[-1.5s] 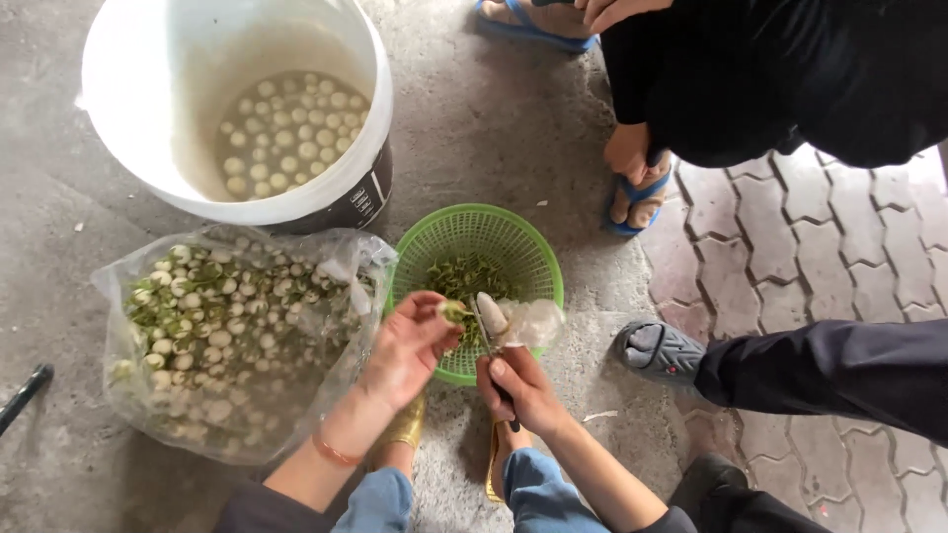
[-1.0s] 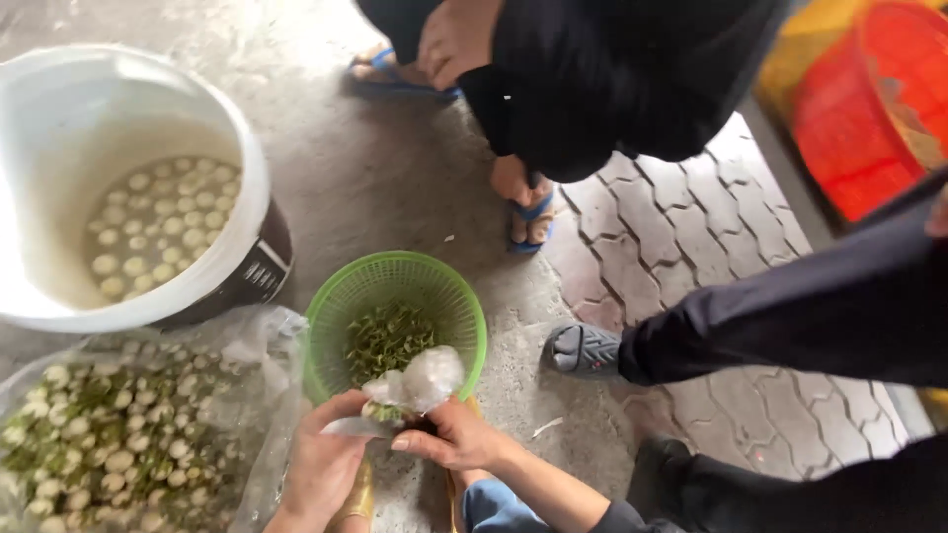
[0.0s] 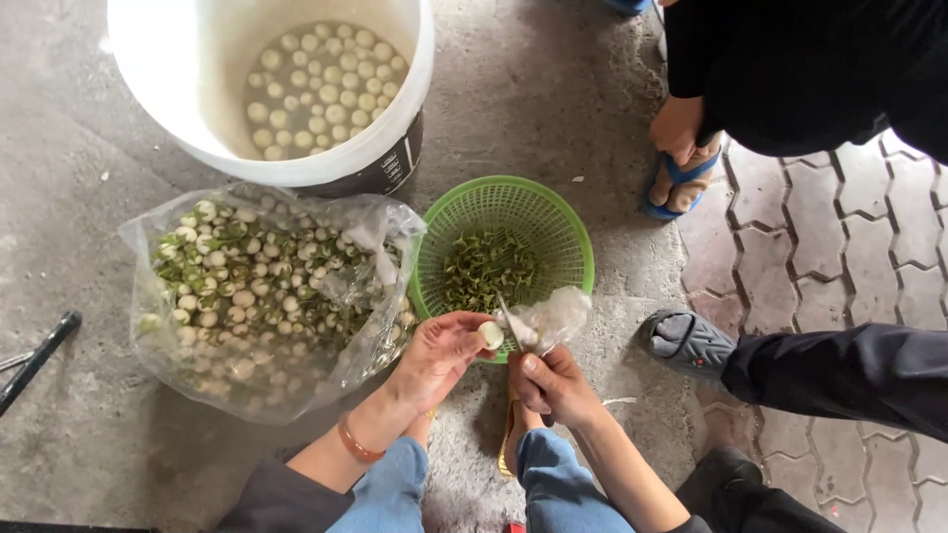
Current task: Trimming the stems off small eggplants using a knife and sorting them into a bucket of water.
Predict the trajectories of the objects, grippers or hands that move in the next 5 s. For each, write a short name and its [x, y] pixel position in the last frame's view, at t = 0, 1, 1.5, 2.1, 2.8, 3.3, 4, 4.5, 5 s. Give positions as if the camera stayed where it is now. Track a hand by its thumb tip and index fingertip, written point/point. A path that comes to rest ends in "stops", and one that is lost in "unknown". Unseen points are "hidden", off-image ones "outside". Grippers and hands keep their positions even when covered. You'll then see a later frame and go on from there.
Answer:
small knife with black handle: [523, 355] [582, 371] [498, 395] [491, 358] [504, 356] [524, 348] [517, 341] [534, 368] [543, 363]
small round white eggplant: hidden hidden [421, 300] [478, 331] [469, 354] [484, 344] hidden hidden hidden
left hand: [483, 339]/[491, 317] [307, 313]/[291, 290] [414, 308]/[414, 289] [475, 335]/[480, 323] [485, 358]/[490, 347] [480, 352]/[484, 331] [322, 259]/[309, 258] [438, 368]/[440, 364] [433, 369]/[436, 367]
right hand: [523, 352]/[516, 381] [598, 380]/[533, 323] [475, 358]/[484, 366] [496, 368]/[479, 366] [496, 368]/[482, 360] [526, 331]/[522, 374] [515, 328]/[517, 370] [522, 345]/[530, 357] [533, 367]/[539, 401]

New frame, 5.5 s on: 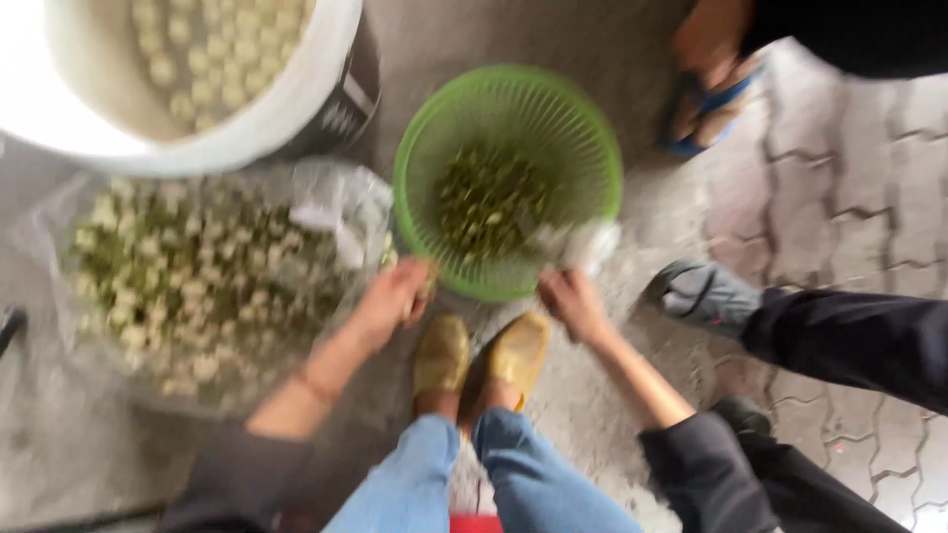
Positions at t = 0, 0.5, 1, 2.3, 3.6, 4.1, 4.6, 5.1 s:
small knife with black handle: [557, 281] [491, 292] [503, 306] [546, 249] [440, 315] [505, 308] [536, 297] [494, 319]
small round white eggplant: [427, 275] [465, 270] [455, 303] hidden hidden hidden hidden hidden
small round white eggplant: hidden hidden hidden hidden [433, 288] [477, 295] hidden hidden
left hand: [425, 266]/[428, 291] [476, 284]/[472, 258] [497, 317]/[486, 292] [112, 73]/[47, 51] [430, 303]/[428, 271] [478, 301]/[479, 283] [414, 280]/[401, 261] [237, 239]/[229, 234]
right hand: [549, 274]/[548, 300] [484, 301]/[496, 334] [495, 319]/[501, 316] [552, 235]/[555, 283] [438, 332]/[452, 365] [492, 312]/[491, 318] [525, 284]/[532, 311] [471, 286]/[482, 337]

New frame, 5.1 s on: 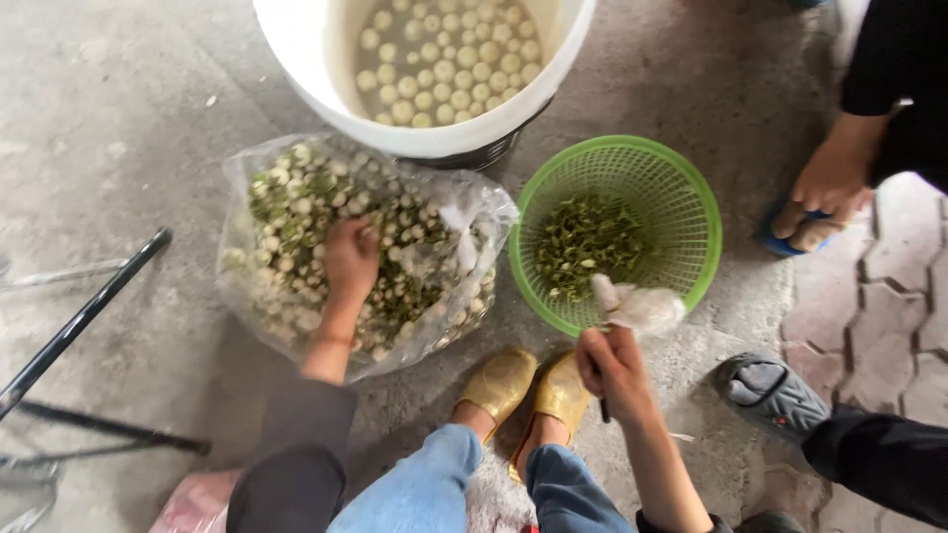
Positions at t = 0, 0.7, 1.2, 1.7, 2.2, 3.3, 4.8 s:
small knife with black handle: [601, 352] [540, 347] [568, 344] [609, 351] [603, 332] [540, 359] [597, 343]
small round white eggplant: hidden [537, 314] [534, 333] [560, 327] hidden hidden hidden
small round white eggplant: hidden hidden hidden hidden hidden [520, 343] [377, 241]
left hand: [367, 229]/[361, 222] [532, 327]/[539, 302] [566, 344]/[564, 314] [559, 324]/[569, 308] [365, 203]/[353, 191] [545, 365]/[541, 344] [378, 220]/[374, 213]
right hand: [587, 317]/[584, 366] [543, 357]/[547, 386] [565, 352]/[564, 352] [609, 328]/[598, 299] [609, 312]/[591, 350] [536, 362]/[543, 377] [605, 299]/[587, 331]

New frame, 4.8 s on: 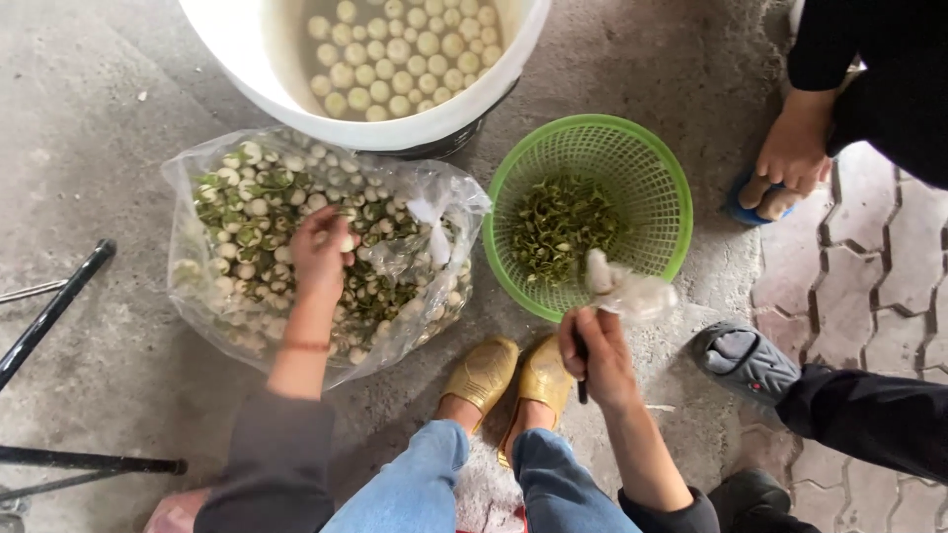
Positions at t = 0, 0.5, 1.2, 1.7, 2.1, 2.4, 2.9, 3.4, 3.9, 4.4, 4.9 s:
small knife with black handle: [581, 338] [528, 346] [571, 355] [560, 356] [588, 344] [571, 338] [669, 319] [729, 345] [590, 331] [579, 331] outside
small round white eggplant: [344, 241] [485, 322] [512, 340] [513, 323] [511, 316] [503, 317] hidden hidden hidden hidden hidden
small round white eggplant: hidden [519, 323] [554, 331] [559, 331] [556, 311] [547, 318] outside hidden hidden hidden hidden
small round white eggplant: hidden hidden hidden hidden hidden hidden hidden hidden hidden [403, 236] [465, 246]
left hand: [343, 219]/[339, 212] [517, 330]/[519, 311] [558, 350]/[553, 335] [569, 343]/[560, 316] [551, 315]/[557, 303] [545, 312]/[549, 301] [418, 49]/outside unknown
right hand: [586, 292]/[571, 326] [529, 358]/[533, 391] [575, 358]/[566, 341] [562, 363]/[559, 383] [587, 348]/[574, 345] [567, 334]/[562, 364] [684, 302]/[662, 349] [704, 337]/[703, 353] [574, 322]/[575, 356] [559, 311]/[553, 337] outside/[944, 258]

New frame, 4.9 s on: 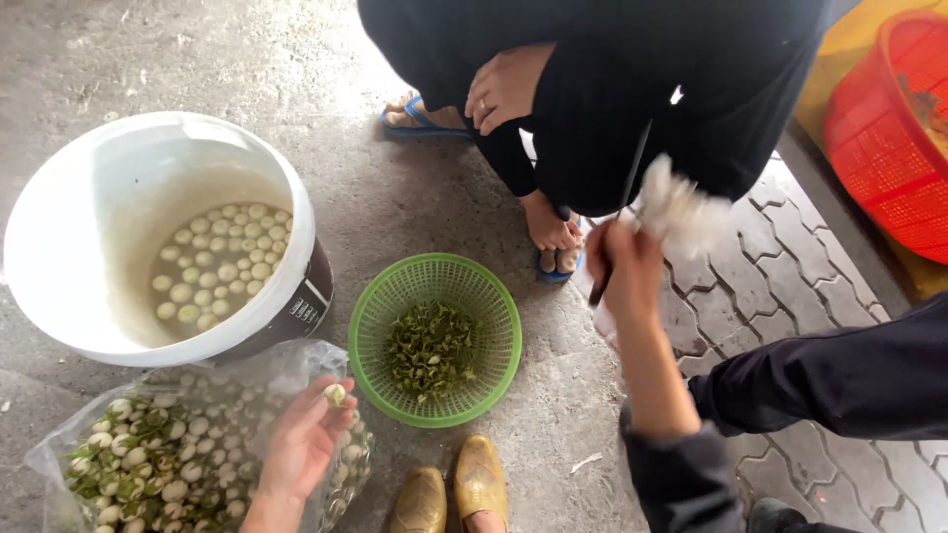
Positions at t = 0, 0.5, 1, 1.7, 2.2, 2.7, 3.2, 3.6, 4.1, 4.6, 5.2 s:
small knife with black handle: [619, 216] [441, 395] [442, 418] [445, 422] [470, 399] [469, 404] [407, 451] [427, 444] [466, 420] [442, 404] [396, 457]
small round white eggplant: [335, 394] [422, 382] [432, 407] [425, 400] [396, 414] hidden hidden hidden hidden hidden hidden
left hand: [329, 401]/[336, 380] [420, 394]/[416, 372] [440, 419]/[432, 397] [433, 411]/[421, 390] [385, 427]/[390, 400] [286, 418]/[274, 413] [399, 433]/[391, 406] [422, 437]/[419, 428] [387, 417]/[407, 406] [288, 390]/[277, 385] [362, 426]/[354, 401]
right hand: [615, 223]/[587, 255] [445, 397]/[461, 436] [427, 425]/[433, 415] [451, 431]/[430, 402] [455, 389]/[465, 401] [464, 379]/[465, 405] [414, 451]/[417, 478] [440, 441]/[433, 447] [454, 418]/[456, 442] [435, 379]/[445, 427] [392, 453]/[410, 488]

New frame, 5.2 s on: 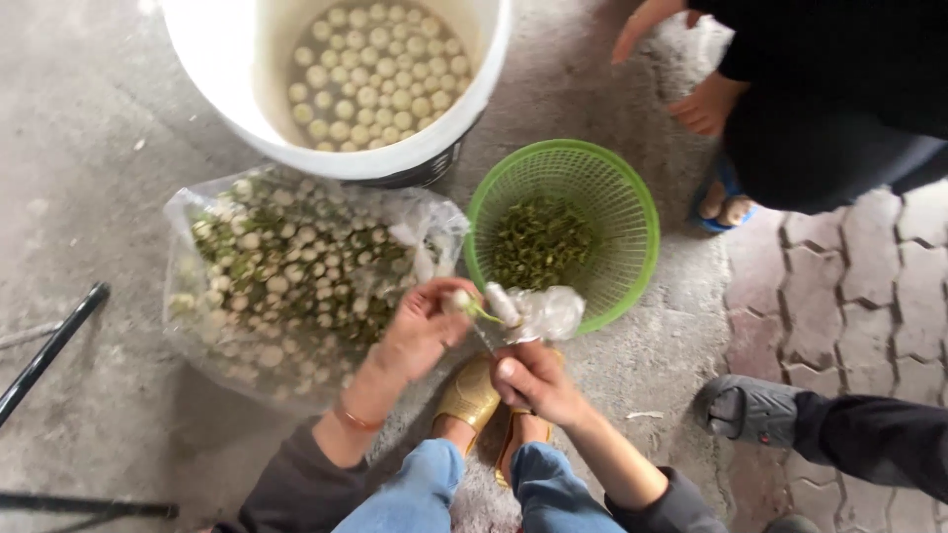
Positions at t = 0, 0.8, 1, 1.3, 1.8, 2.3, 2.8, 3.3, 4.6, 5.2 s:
small knife with black handle: [498, 361] [573, 342] [558, 357] [556, 339] [588, 326] [555, 327] [562, 339] [587, 355] [514, 328] [561, 314]
small round white eggplant: [458, 301] [536, 330] [522, 319] [520, 320] hidden hidden hidden hidden hidden hidden
small round white eggplant: hidden hidden hidden hidden hidden hidden hidden [532, 302] [488, 317] [508, 294]
left hand: [470, 315]/[467, 286] [532, 337]/[537, 317] [519, 322]/[525, 302] [519, 325]/[521, 305] [415, 279]/[404, 272] [394, 274]/[392, 255] [382, 252]/[376, 243] [530, 315]/[520, 276] [505, 336]/[499, 328] [501, 289]/[508, 279]
right hand: [498, 358]/[502, 395] [578, 338]/[564, 345] [552, 350]/[540, 339] [554, 335]/[547, 364] [603, 296]/[596, 355] [565, 309]/[561, 356] [565, 318]/[565, 350] [596, 353]/[577, 359] [523, 348]/[513, 333] [558, 311]/[543, 306]

